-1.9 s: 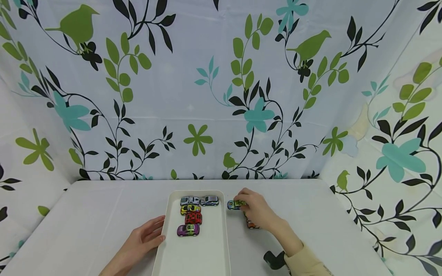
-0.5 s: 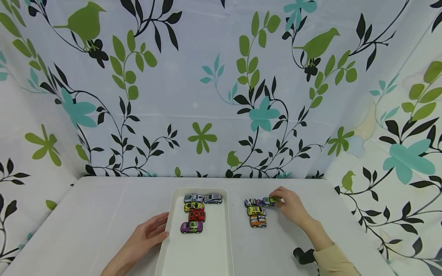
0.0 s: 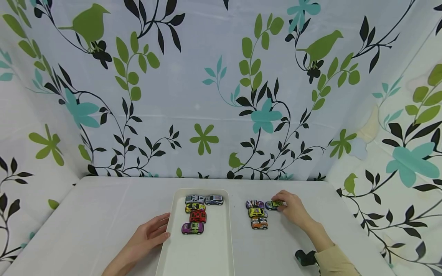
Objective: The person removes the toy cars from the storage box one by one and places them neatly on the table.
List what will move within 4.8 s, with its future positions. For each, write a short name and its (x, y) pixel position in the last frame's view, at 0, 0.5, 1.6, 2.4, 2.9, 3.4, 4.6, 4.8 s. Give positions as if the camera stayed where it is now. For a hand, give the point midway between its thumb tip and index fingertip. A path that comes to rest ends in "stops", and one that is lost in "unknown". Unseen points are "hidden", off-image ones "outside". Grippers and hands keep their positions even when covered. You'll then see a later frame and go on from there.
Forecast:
right hand: (272, 203) (272, 203) (269, 201) (233, 196) (217, 198) (210, 197) (212, 202) (213, 200)

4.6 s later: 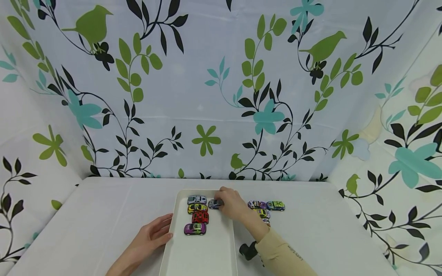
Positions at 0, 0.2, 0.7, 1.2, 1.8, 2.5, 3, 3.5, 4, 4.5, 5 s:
silver and black toy car: (217, 204) (218, 203) (226, 201) (234, 202) (247, 203) (262, 206) (269, 209) (278, 212) stops
right hand: (214, 203) (215, 201) (222, 199) (229, 201) (242, 203) (255, 206) (264, 209) (275, 211) (277, 213) (277, 212) (275, 209)

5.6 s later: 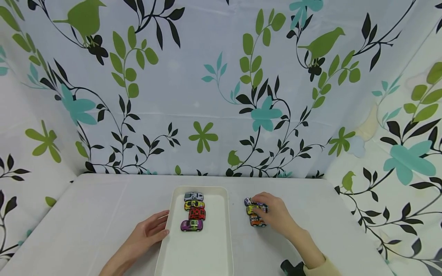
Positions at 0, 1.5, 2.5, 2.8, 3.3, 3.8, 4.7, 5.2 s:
purple and green toy car: (191, 225) (191, 225) (192, 229) (194, 229) (208, 222) (223, 218) (249, 216) (267, 218)
right hand: (248, 205) (187, 220) (190, 228) (193, 227) (206, 220) (219, 217) (244, 215) (263, 216)

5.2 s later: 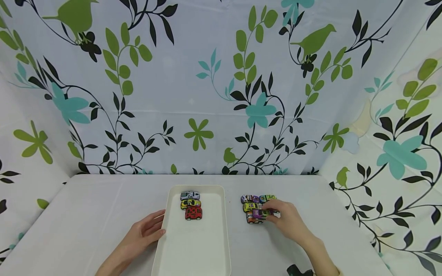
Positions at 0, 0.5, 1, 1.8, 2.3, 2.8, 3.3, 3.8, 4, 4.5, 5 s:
purple and green toy car: (263, 214) (274, 215) stops
right hand: (260, 213) (271, 214) (271, 215) (271, 213) (254, 208) (230, 204) (209, 204) (192, 207) (190, 208) (191, 213) (195, 213)

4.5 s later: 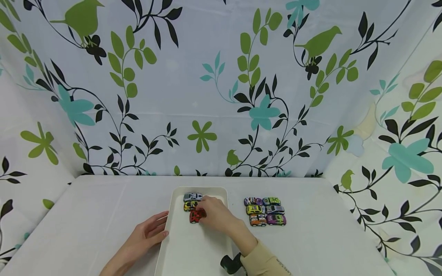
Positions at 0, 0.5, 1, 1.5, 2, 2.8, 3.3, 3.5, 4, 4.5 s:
red toy car: (198, 215) (202, 217) (215, 210) (228, 209) (240, 208) (262, 204) (277, 201) (281, 201) (289, 199) (288, 202)
right hand: (195, 216) (199, 217) (212, 210) (224, 209) (236, 208) (259, 204) (275, 200) (278, 199) (286, 197) (286, 199)

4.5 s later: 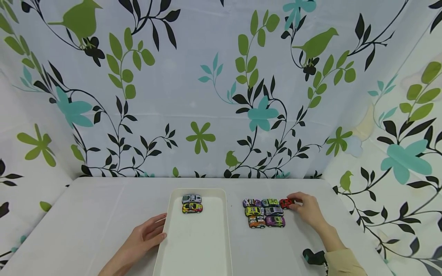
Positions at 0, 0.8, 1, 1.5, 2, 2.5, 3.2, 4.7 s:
yellow and black toy car: (192, 208) (192, 208) (192, 208) (192, 208) (192, 208) (192, 208) (193, 209) (211, 206)
right hand: (285, 200) (279, 195) (271, 194) (245, 192) (213, 191) (193, 200) (191, 208) (207, 205)

